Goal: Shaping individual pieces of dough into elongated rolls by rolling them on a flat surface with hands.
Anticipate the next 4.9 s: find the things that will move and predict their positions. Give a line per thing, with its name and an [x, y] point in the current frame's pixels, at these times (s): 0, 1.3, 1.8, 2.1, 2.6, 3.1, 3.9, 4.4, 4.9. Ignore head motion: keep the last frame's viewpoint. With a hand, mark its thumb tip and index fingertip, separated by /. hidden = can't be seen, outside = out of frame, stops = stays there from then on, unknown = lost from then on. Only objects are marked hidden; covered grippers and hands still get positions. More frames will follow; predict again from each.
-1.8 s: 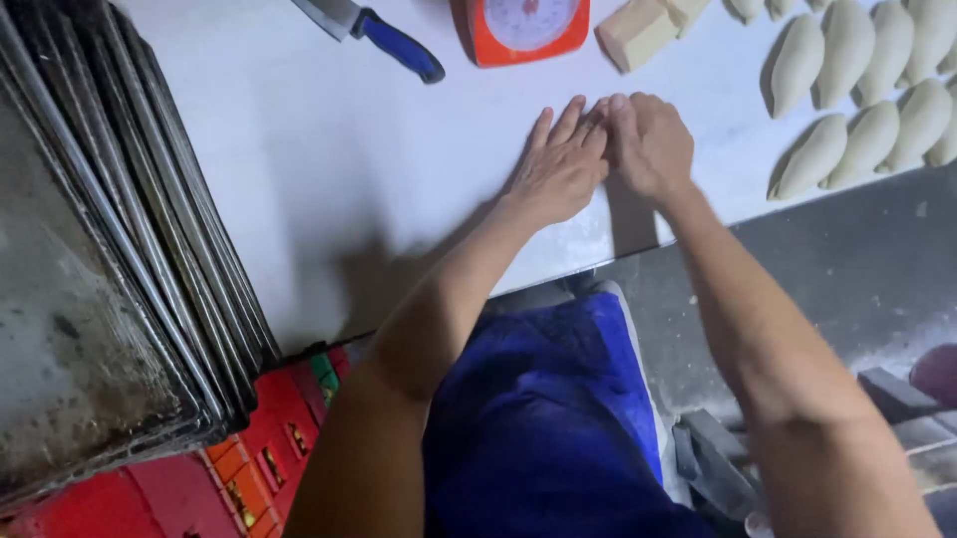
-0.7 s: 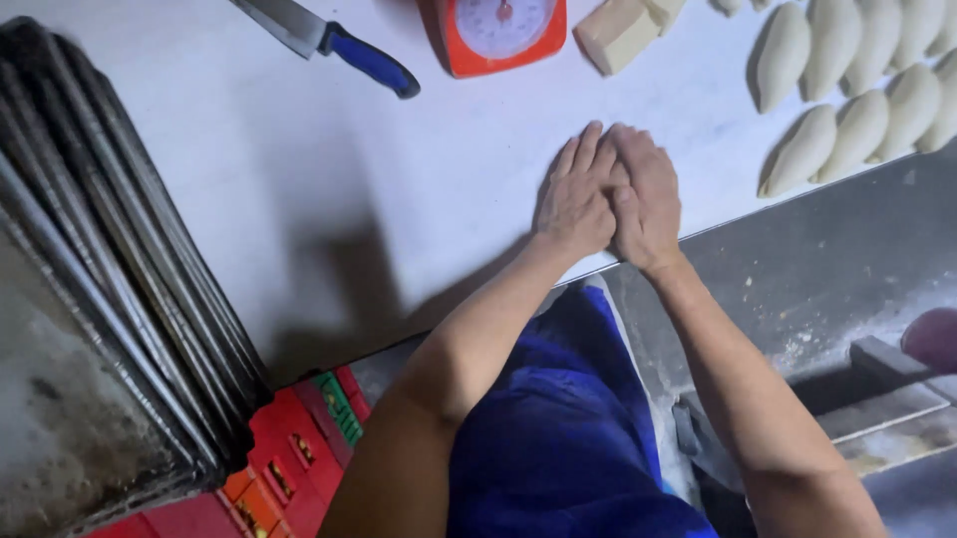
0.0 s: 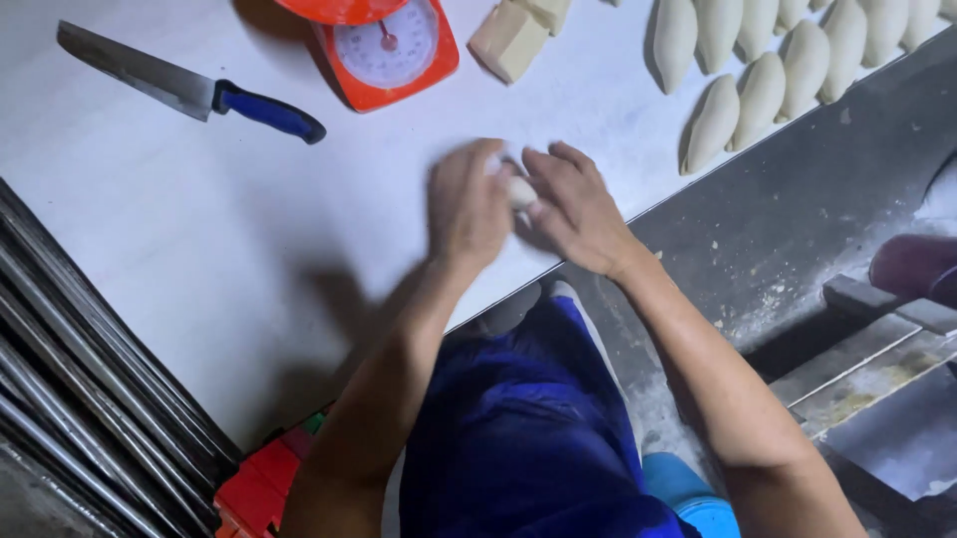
pale dough piece: [517, 191] [639, 54] stops
pale dough piece: [507, 42] [518, 124] [515, 261] [502, 294] [517, 280] [500, 208] [488, 222] [505, 199] [504, 219]
left hand: [506, 168]/[504, 143] [455, 156]/[442, 142] [506, 270]/[473, 216] [442, 277]/[494, 275] [482, 268]/[516, 273] [498, 238]/[486, 218] [493, 270]/[476, 219] [478, 175]/[483, 172] [474, 177]/[487, 181]
right hand: [531, 208]/[528, 154] [505, 135]/[545, 93] [530, 307]/[572, 234] [498, 338]/[515, 283] [548, 241]/[512, 281] [526, 252]/[519, 227] [518, 252]/[507, 234] [502, 182]/[507, 166] [488, 200]/[501, 191]

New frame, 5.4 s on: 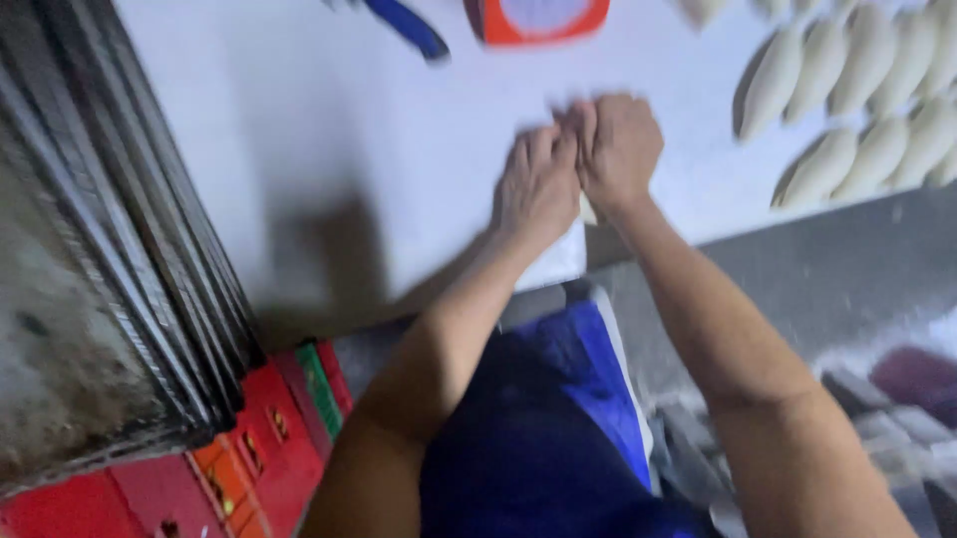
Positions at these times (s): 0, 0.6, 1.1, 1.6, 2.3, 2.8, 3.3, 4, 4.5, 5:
pale dough piece: [580, 179] [581, 180] [582, 183] [602, 200] [600, 191] [608, 190] [608, 181] [620, 164] [610, 137] [609, 147]
left hand: [570, 171]/[573, 125] [570, 175]/[574, 128] [579, 189]/[578, 149] [591, 204]/[584, 188] [592, 204]/[589, 172] [616, 210]/[598, 172] [602, 191]/[616, 142] [615, 170]/[605, 140] [603, 156]/[608, 113] [605, 161]/[609, 115]
right hand: [584, 106]/[599, 124] [580, 112]/[593, 126] [612, 121]/[609, 135] [622, 105]/[607, 170] [629, 127]/[611, 157] [615, 132]/[605, 171] [629, 129]/[617, 154] [634, 85]/[614, 138] [625, 86]/[633, 111] [627, 98]/[632, 114]

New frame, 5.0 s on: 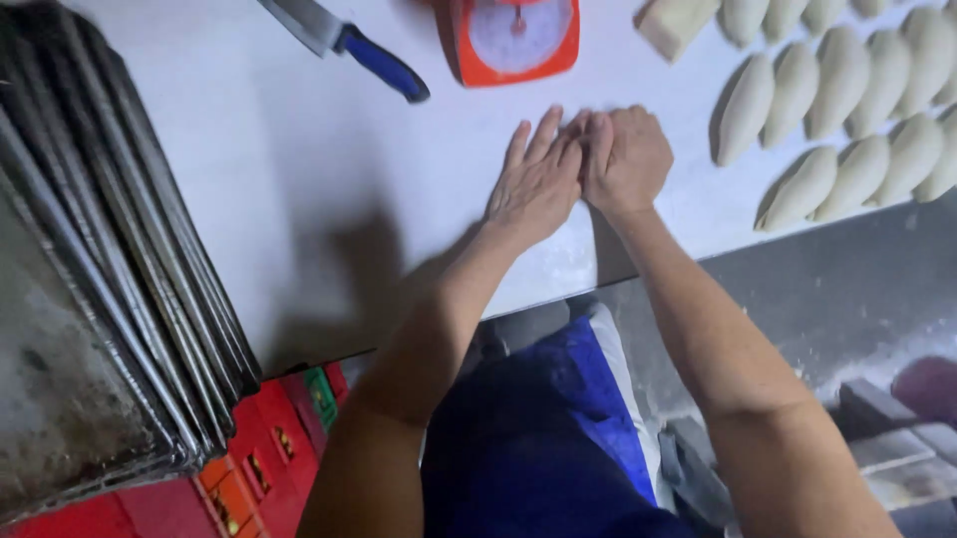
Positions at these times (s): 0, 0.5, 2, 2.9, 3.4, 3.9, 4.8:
pale dough piece: [583, 167] [582, 181] [615, 161] [574, 199] [756, 184] stops
pale dough piece: [676, 22] [676, 22] [676, 22] [676, 22] [676, 22] [639, 115] [571, 287]
left hand: [580, 181]/[582, 136] [566, 184]/[588, 144] [639, 135]/[630, 128] [516, 202]/[516, 190] [518, 195]/[522, 188] [541, 144]/[543, 138] [556, 297]/[547, 250]
right hand: [597, 120]/[606, 134] [603, 137]/[604, 154] [683, 121]/[643, 106] [580, 244]/[585, 189] [750, 186]/[812, 169] unknown

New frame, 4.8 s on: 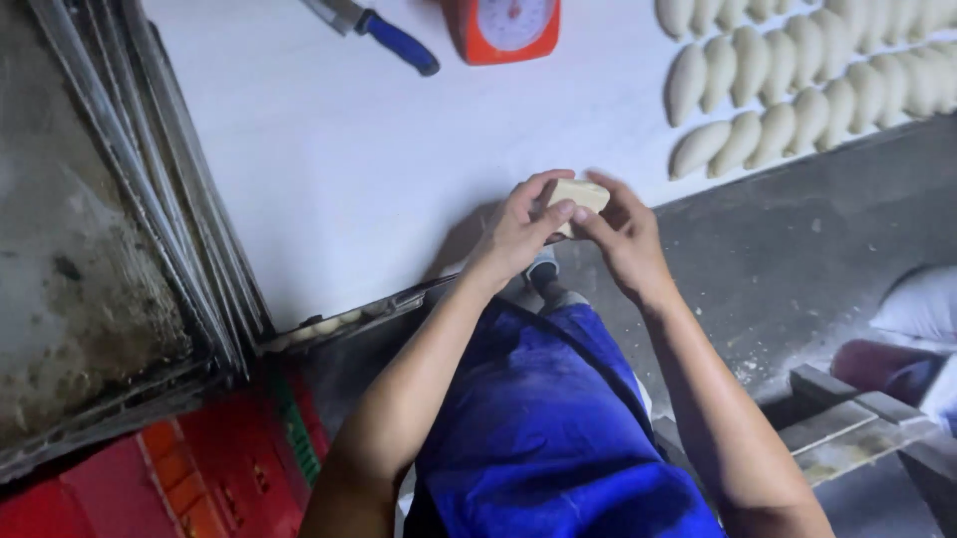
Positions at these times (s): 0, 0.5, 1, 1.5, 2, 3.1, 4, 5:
pale dough piece: [576, 203] [531, 221] [549, 220] [571, 156] [561, 145] [557, 156] [558, 159] [554, 148]
left hand: [569, 197]/[555, 167] [489, 160]/[522, 190] [530, 161]/[547, 202] [559, 181]/[553, 154] [555, 198]/[557, 147] [556, 121]/[555, 109] [546, 146]/[545, 136] [543, 147]/[548, 124]
right hand: [580, 208]/[602, 169] [518, 244]/[535, 208] [581, 161]/[544, 208] [595, 183]/[599, 157] [573, 167]/[566, 150] [560, 134]/[568, 119] [545, 90]/[552, 132] [559, 87]/[559, 116]

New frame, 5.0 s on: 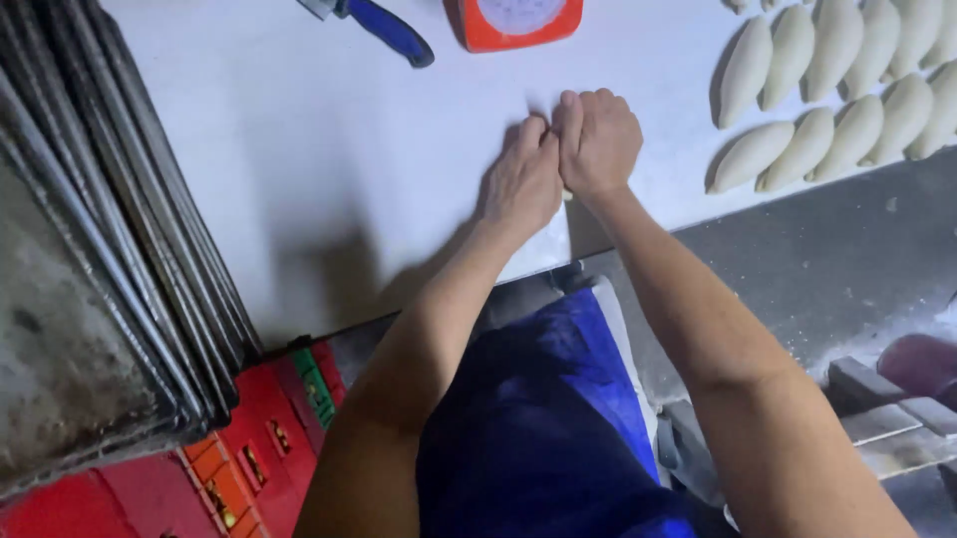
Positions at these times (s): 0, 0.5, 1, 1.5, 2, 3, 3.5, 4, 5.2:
pale dough piece: [564, 164] [559, 174] [570, 180] [566, 178] [572, 190] [572, 204] [595, 199] [581, 204] [706, 84]
left hand: [550, 165]/[558, 137] [557, 185]/[558, 132] [556, 194]/[557, 158] [564, 194]/[577, 150] [575, 202]/[574, 154] [567, 222]/[575, 169] [612, 189]/[616, 147] [539, 140]/[543, 116] [537, 127]/[524, 105]
right hand: [569, 100]/[570, 128] [587, 105]/[576, 128] [597, 130]/[593, 150] [591, 130]/[580, 156] [587, 128]/[577, 163] [588, 177]/[577, 154] [620, 190]/[622, 134] [594, 226]/[581, 180] unknown

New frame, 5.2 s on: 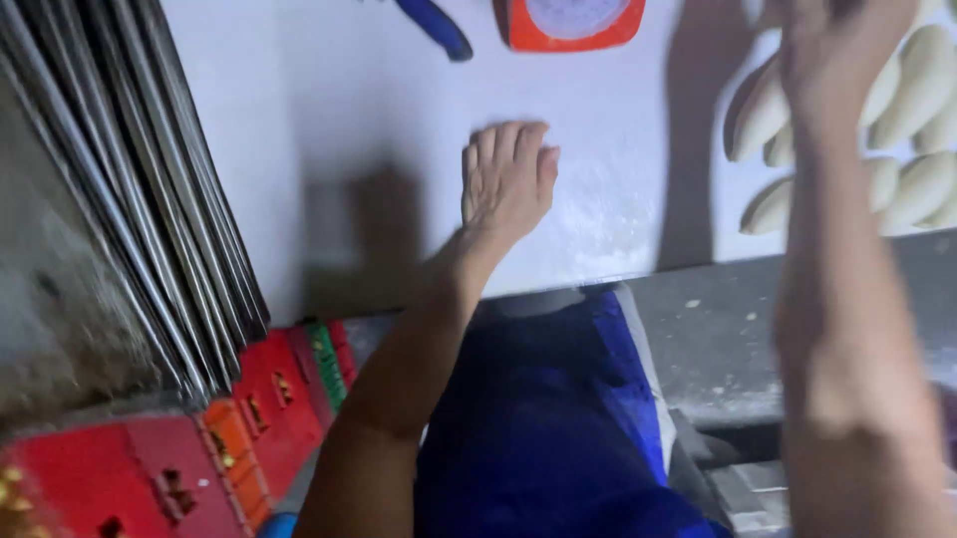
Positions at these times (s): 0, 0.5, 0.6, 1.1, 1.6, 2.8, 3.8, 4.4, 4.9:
pale dough piece: hidden [547, 320] [548, 320] [554, 221] [547, 216] [544, 217] [541, 215] [534, 204] [538, 232]
left hand: [551, 154]/[540, 129] [537, 307]/[546, 276] [535, 320]/[547, 282] [539, 225]/[510, 177] [545, 248]/[546, 205] [543, 217]/[542, 179] [539, 223]/[539, 193] [526, 207]/[530, 192] [531, 220]/[523, 217]

